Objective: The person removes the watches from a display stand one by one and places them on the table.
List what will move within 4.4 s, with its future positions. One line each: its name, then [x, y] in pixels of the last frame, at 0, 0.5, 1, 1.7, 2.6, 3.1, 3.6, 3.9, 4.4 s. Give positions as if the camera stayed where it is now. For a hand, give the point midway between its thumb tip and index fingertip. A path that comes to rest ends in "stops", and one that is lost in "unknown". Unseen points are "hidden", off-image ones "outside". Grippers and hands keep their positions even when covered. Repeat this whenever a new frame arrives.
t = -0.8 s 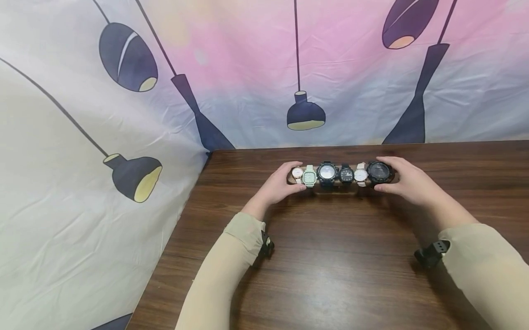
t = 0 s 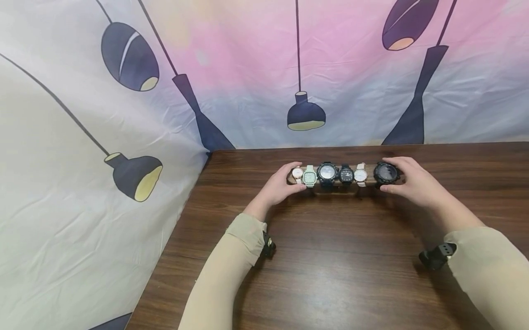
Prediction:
large black sports watch: [386, 174] [395, 177] [399, 183] [398, 197] [406, 210] stops
right hand: [377, 173] [384, 175] [391, 182] [394, 195] [408, 206] [414, 209] [414, 209] [415, 208] [416, 204]

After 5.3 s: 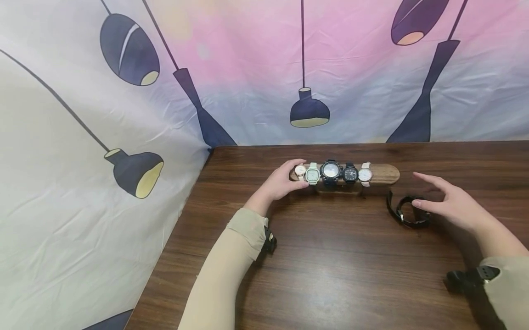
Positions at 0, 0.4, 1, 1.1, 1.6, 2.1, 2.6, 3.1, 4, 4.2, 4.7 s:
right hand: [409, 186] [399, 179] [380, 175] [377, 174] [364, 172] [357, 173] stops

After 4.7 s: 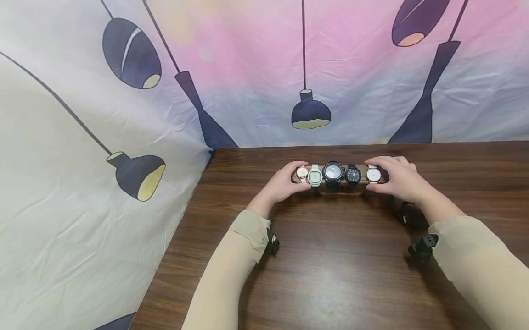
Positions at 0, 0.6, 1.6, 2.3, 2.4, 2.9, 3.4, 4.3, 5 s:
white-faced watch with beige strap: [374, 174] [378, 174] [395, 174] [404, 175] [404, 175] [411, 178] [411, 188] [395, 199] [378, 206]
right hand: [360, 175] [366, 175] [383, 175] [390, 175] [391, 176] [398, 177] [401, 185] [384, 197] [368, 206]

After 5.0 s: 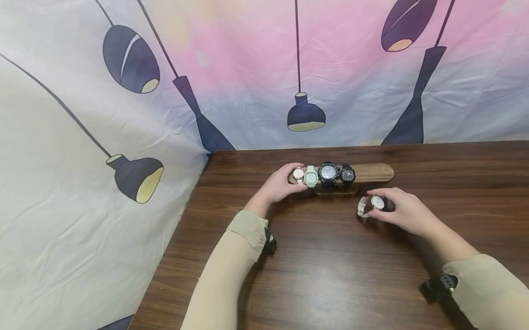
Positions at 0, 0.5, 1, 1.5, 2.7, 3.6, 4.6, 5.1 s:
white-faced watch with beige strap: [372, 204] [369, 210] [366, 215] stops
right hand: [363, 204] [360, 210] [364, 214] [363, 217] [363, 218] [365, 204] [367, 189] [364, 182]

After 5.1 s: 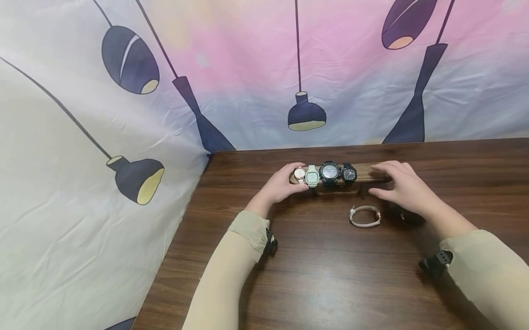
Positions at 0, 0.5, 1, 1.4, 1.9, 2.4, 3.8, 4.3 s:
small black analog watch: [349, 173] [349, 173] [349, 173] [348, 174] [348, 173] [352, 173] [375, 172] [386, 171]
right hand: [366, 181] [352, 177] [344, 176] [341, 176] [340, 175] [343, 175] [367, 173] [378, 172]

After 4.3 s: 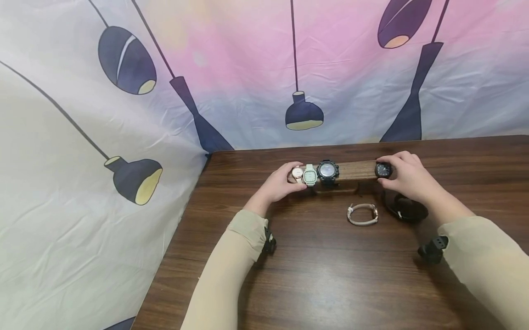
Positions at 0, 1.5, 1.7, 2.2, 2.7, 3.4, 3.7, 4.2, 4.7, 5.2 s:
small black analog watch: [383, 170] [393, 171] [395, 172] [399, 177] [399, 181] [388, 185] [374, 186] [351, 193] [340, 201] [332, 205]
right hand: [375, 171] [386, 173] [388, 174] [392, 179] [392, 181] [382, 186] [370, 186] [346, 192] [336, 200] [327, 204]

